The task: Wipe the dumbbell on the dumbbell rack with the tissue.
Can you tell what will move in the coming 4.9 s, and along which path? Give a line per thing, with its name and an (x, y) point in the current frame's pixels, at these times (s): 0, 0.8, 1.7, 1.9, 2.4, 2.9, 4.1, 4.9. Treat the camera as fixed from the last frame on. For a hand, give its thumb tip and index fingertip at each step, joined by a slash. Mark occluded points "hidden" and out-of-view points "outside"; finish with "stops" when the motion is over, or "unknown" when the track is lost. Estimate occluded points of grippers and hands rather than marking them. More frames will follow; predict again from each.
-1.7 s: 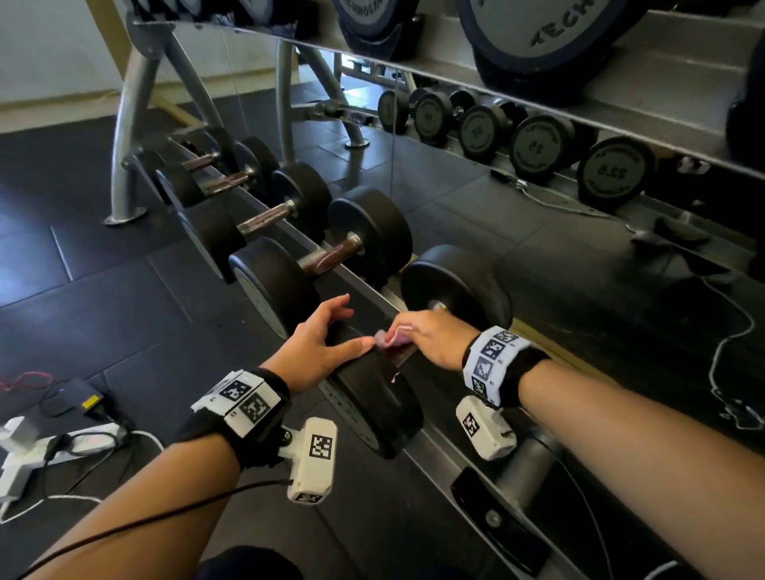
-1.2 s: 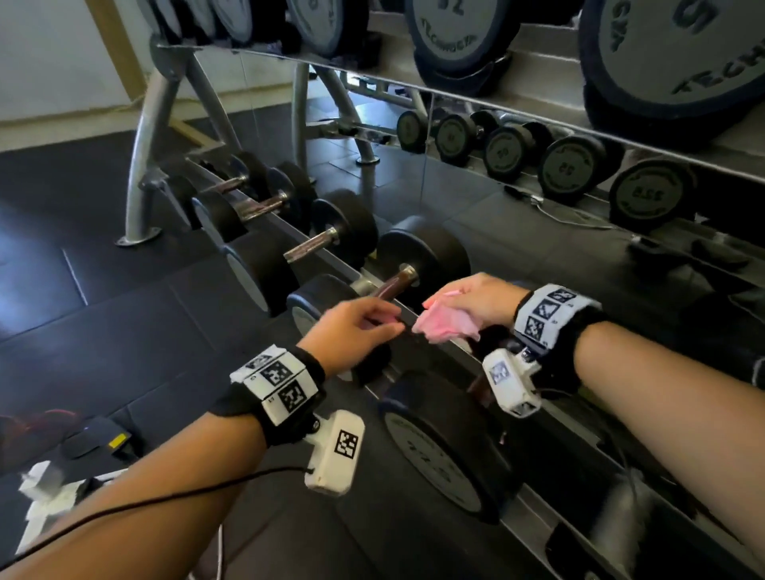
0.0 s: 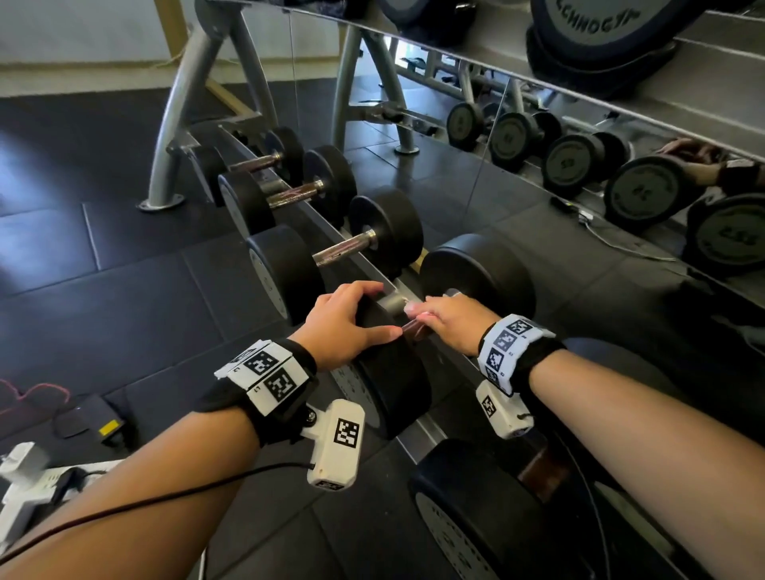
pink tissue: (414, 311) (422, 305) (408, 287) (426, 313) (419, 298) (415, 291) (406, 329) (405, 322)
right hand: (418, 316)/(406, 317) (426, 302)/(408, 292) (427, 290)/(407, 292) (428, 318)/(414, 315) (427, 308)/(410, 303) (437, 295)/(411, 295) (405, 331)/(386, 330) (416, 331)/(393, 327)

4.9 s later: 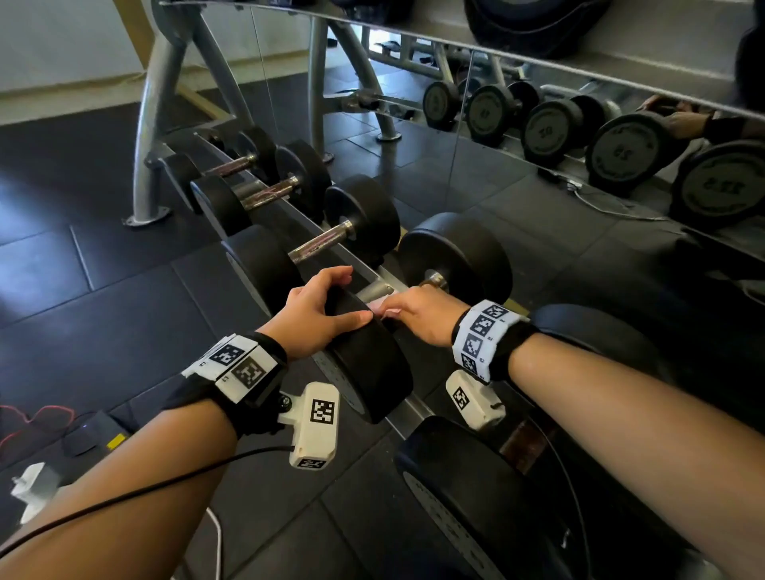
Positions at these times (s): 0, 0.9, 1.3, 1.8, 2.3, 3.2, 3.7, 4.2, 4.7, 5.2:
pink tissue: (381, 307) (434, 299) (418, 293) (414, 307) (426, 299) (423, 296) (409, 293) (417, 328) (427, 315) (430, 317)
right hand: (393, 315)/(371, 314) (440, 301)/(425, 279) (416, 295)/(410, 295) (403, 301)/(409, 301) (421, 292)/(427, 294) (419, 288)/(422, 292) (402, 291)/(408, 293) (401, 315)/(412, 318) (418, 302)/(430, 308) (429, 307)/(435, 308)

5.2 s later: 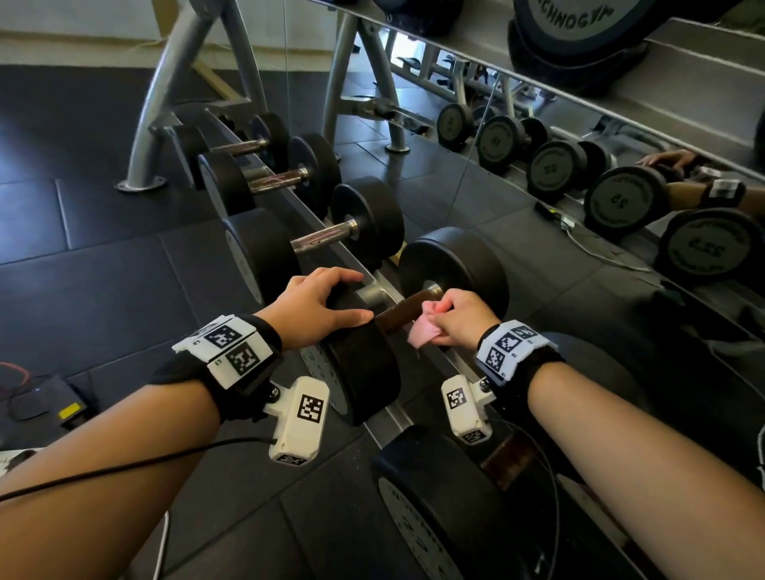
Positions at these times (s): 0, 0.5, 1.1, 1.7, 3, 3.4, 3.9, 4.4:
pink tissue: (424, 326) (395, 335) (396, 336) (411, 332) (339, 223) (340, 210) (312, 229) (296, 233)
left hand: (367, 313)/(360, 274) (368, 314)/(363, 275) (368, 314)/(363, 275) (366, 314)/(360, 272) (259, 227)/(250, 203) (272, 230)/(262, 202) stops
right hand: (425, 317)/(431, 319) (392, 332)/(398, 336) (384, 330)/(397, 335) (401, 319)/(414, 324) (332, 208)/(341, 211) (329, 195)/(340, 202) (313, 229)/(315, 232) (312, 237)/(286, 240)

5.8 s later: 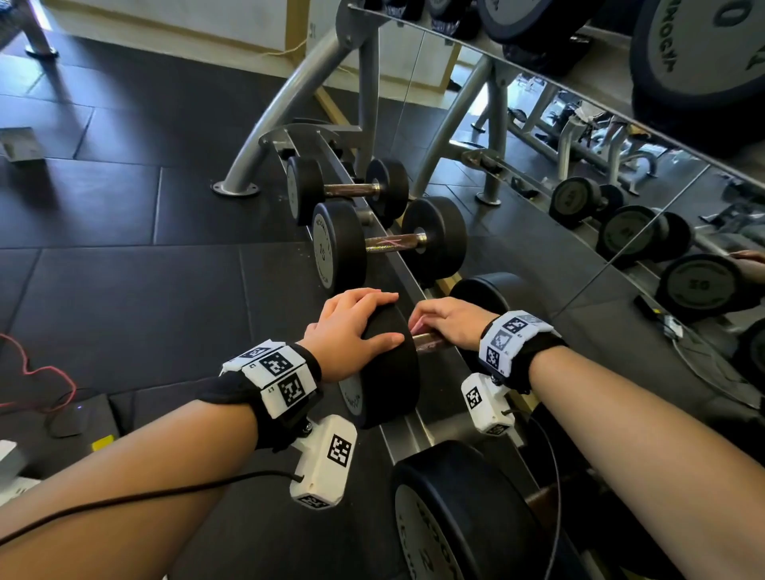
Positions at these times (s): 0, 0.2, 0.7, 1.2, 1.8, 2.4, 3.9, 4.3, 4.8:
pink tissue: (417, 326) (438, 328) (423, 332) (424, 334) (439, 322) (430, 327) (466, 316) (431, 339) (435, 307)
left hand: (399, 335)/(397, 291) (399, 334)/(397, 292) (399, 335)/(396, 292) (400, 335)/(397, 292) (399, 334)/(397, 290) (397, 334)/(385, 274) (399, 333)/(391, 281) stops
right hand: (422, 320)/(412, 332) (445, 330)/(437, 332) (435, 323)/(419, 334) (434, 334)/(416, 326) (452, 324)/(440, 314) (450, 331)/(429, 323) (474, 327)/(451, 317) (450, 347)/(426, 336) (453, 305)/(436, 290)

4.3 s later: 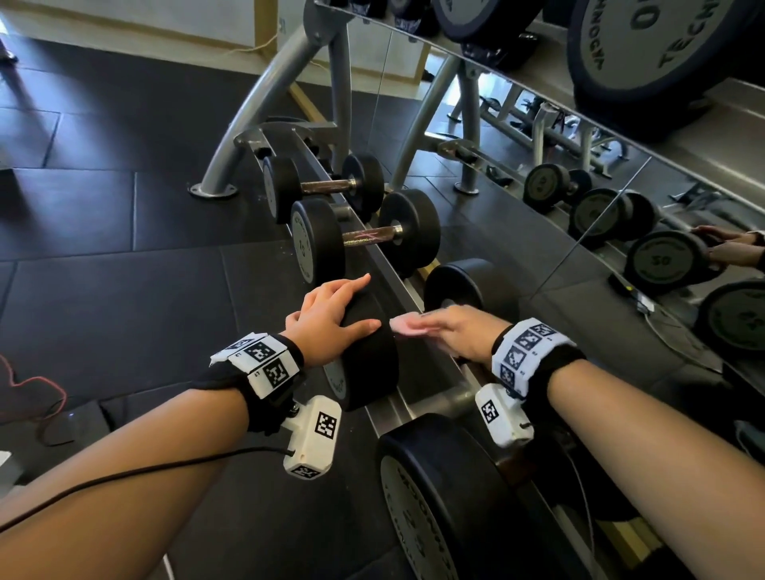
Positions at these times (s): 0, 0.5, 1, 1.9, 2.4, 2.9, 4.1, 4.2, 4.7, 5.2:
pink tissue: (408, 324) (409, 294) (409, 341) (400, 338) (409, 325) (409, 329) (435, 318) (416, 323) (420, 328) (402, 300)
left hand: (375, 320)/(367, 272) (375, 321)/(368, 272) (375, 320)/(370, 273) (375, 320)/(373, 276) (375, 321)/(373, 276) (376, 320)/(374, 276) (375, 321)/(372, 276) (374, 321)/(371, 276) (373, 319)/(361, 274) (350, 270)/(358, 258)
right hand: (425, 330)/(403, 322) (425, 291)/(410, 279) (405, 343)/(387, 326) (387, 326)/(378, 322) (407, 312)/(398, 314) (405, 318)/(404, 325) (431, 317)/(433, 326) (418, 322)/(413, 328) (417, 318)/(416, 331) (399, 290)/(385, 292)

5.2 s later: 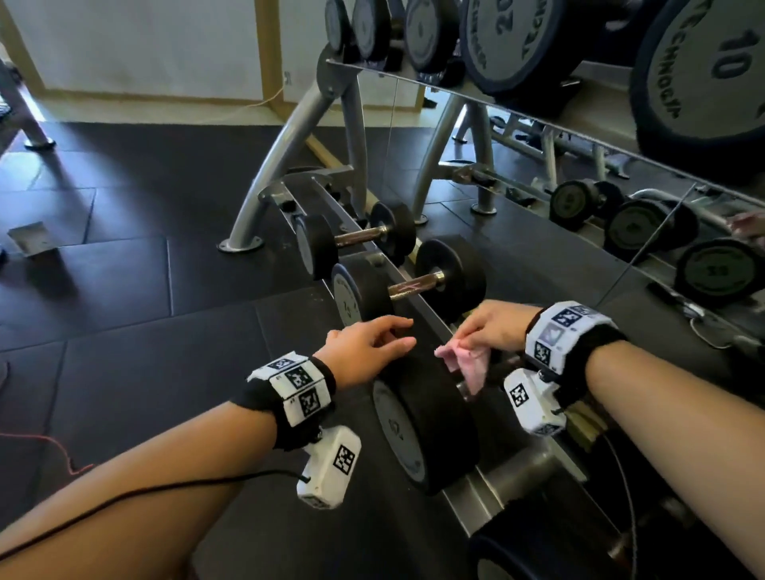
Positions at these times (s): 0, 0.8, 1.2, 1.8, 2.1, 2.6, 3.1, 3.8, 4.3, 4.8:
pink tissue: (466, 362) (424, 272) (414, 279) (409, 289) (419, 284) (420, 288) (409, 293) (402, 298) (419, 277) (410, 283)
left hand: (412, 340)/(415, 323) (380, 291)/(366, 253) stops
right hand: (459, 350)/(448, 357) (423, 267)/(414, 276) (420, 284)/(417, 291) (403, 281)/(397, 283) (413, 275)/(408, 279) (414, 281)/(409, 283) (401, 279)/(393, 284) (391, 283)/(384, 287) (421, 281)/(420, 281) (408, 287)/(408, 292)

